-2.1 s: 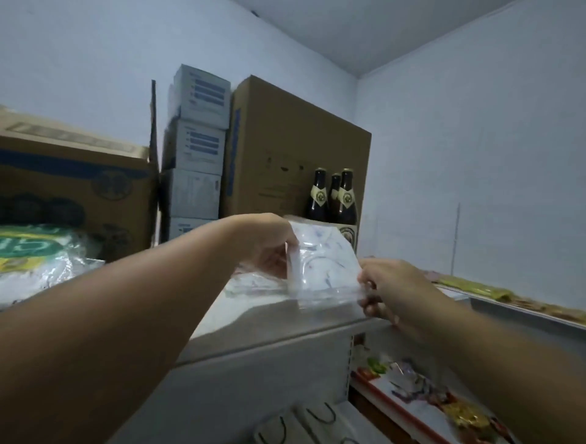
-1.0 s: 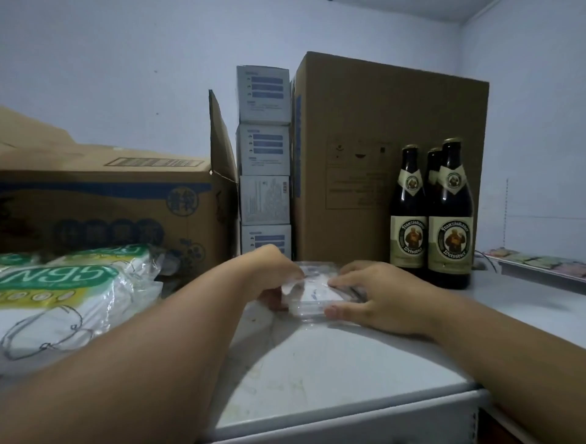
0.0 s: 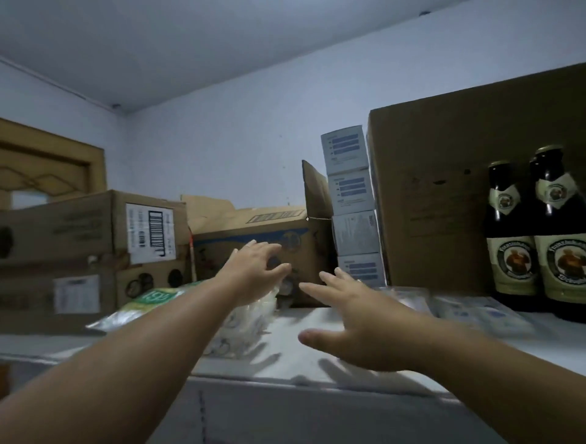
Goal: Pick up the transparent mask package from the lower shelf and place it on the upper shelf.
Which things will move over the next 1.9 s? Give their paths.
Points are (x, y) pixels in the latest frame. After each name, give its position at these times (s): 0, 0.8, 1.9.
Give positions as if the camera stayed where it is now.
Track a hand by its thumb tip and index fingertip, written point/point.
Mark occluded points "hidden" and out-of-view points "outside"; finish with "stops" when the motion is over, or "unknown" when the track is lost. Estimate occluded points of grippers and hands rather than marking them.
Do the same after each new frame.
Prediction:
left hand: (290, 261)/(282, 241) outside outside
right hand: (293, 331)/(292, 275) outside outside

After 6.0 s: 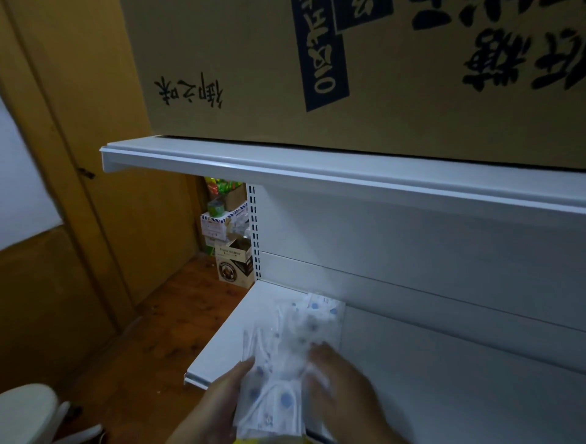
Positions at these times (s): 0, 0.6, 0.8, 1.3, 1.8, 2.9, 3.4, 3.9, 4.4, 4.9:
stack of clear-wrapped blue-patterned masks: (272, 385) (210, 395) (208, 399) (240, 389) (237, 387) outside hidden hidden hidden hidden
left hand: (264, 361)/(274, 368) (204, 408)/(208, 378) (200, 410)/(205, 384) (242, 406)/(246, 381) (232, 416)/(230, 393) outside unknown
right hand: (315, 350)/(307, 353) (264, 398)/(280, 351) outside/(284, 417) (248, 404)/(255, 410) (321, 331)/(327, 320) outside unknown

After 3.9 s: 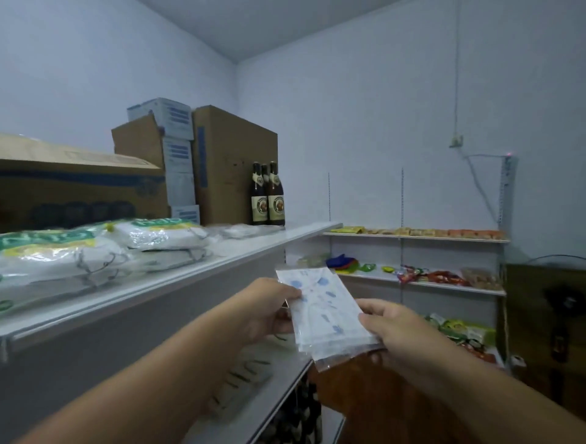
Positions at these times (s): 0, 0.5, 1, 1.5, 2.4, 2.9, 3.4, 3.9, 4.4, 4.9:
stack of clear-wrapped blue-patterned masks: (327, 313) (310, 216) (268, 195) (263, 220) (259, 224) stops
left hand: (300, 297)/(305, 299) (289, 210)/(290, 211) (251, 192)/(236, 181) (245, 211)/(240, 213) (224, 192)/(202, 184) outside unknown
right hand: (357, 316)/(339, 309) (327, 217)/(319, 215) (278, 197)/(275, 193) (268, 220)/(264, 217) (253, 209)/(243, 195) (187, 282)/(144, 220) unknown

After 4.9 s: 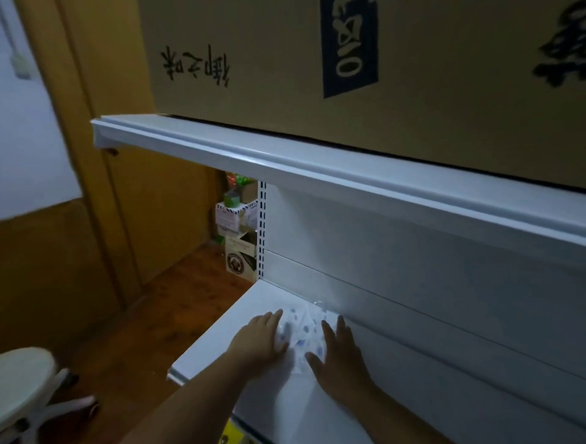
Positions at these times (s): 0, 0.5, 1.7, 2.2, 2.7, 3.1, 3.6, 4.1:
thin stack of clear-wrapped blue-patterned masks: (304, 336) (299, 340) (309, 351) outside hidden hidden hidden hidden
left hand: (291, 337)/(281, 308) (276, 318)/(271, 304) (308, 323)/(324, 331) outside unknown
right hand: (306, 351)/(322, 318) (309, 334)/(316, 322) (305, 364)/(317, 331) outside unknown

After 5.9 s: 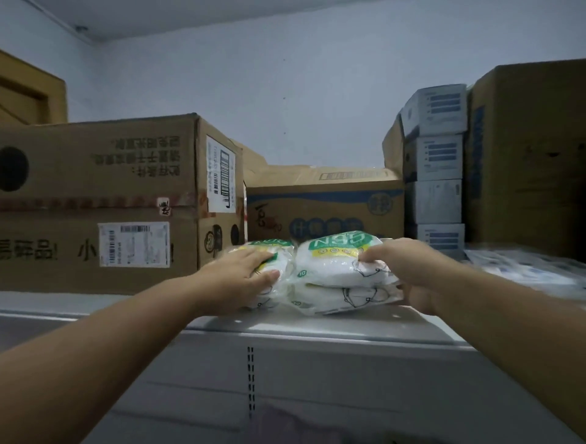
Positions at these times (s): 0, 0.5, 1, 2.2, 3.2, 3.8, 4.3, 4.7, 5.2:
pair of green-and-white N95 mask bags: (343, 273) (573, 259) (577, 299) stops
pair of green-and-white N95 mask bags: (256, 275) (252, 283) (263, 288) (451, 305) stops
pair of green-and-white N95 mask bags: hidden (271, 253) (271, 253) (271, 253) (278, 265) stops
left hand: (276, 271)/(275, 251) (243, 287)/(253, 273) (285, 278)/(283, 256) (263, 266)/(272, 237) (301, 255)/(292, 241) (296, 256)/(288, 251) (286, 288)/(291, 233) (292, 249)/(294, 229) (296, 252)/(293, 234)
right hand: (352, 260)/(360, 259) outside (478, 224)/(475, 209) (456, 267)/(454, 233) (302, 253)/(321, 237) (285, 252)/(291, 254) (323, 279)/(322, 237) (314, 275)/(320, 239) (299, 248)/(306, 231)

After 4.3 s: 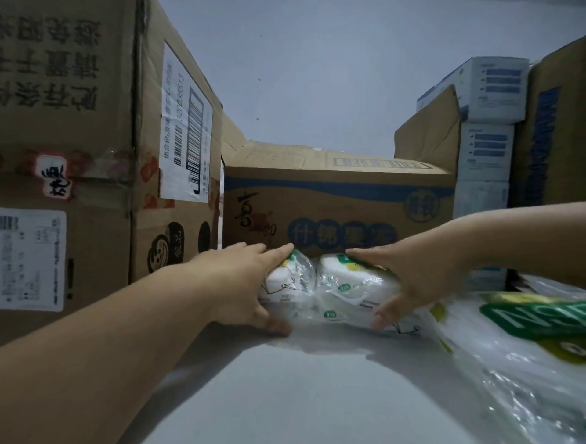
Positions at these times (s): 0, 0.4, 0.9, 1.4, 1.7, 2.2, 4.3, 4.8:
pair of green-and-white N95 mask bags: (522, 352) (522, 352) (522, 352) (522, 352) hidden hidden (299, 333) hidden
pair of green-and-white N95 mask bags: (279, 288) (277, 290) (277, 287) (267, 275) stops
left hand: (295, 337)/(296, 240) (319, 276)/(302, 234) (315, 276)/(298, 242) unknown
right hand: (368, 329)/(342, 248) (349, 320)/(337, 251) (332, 274)/(323, 239) unknown

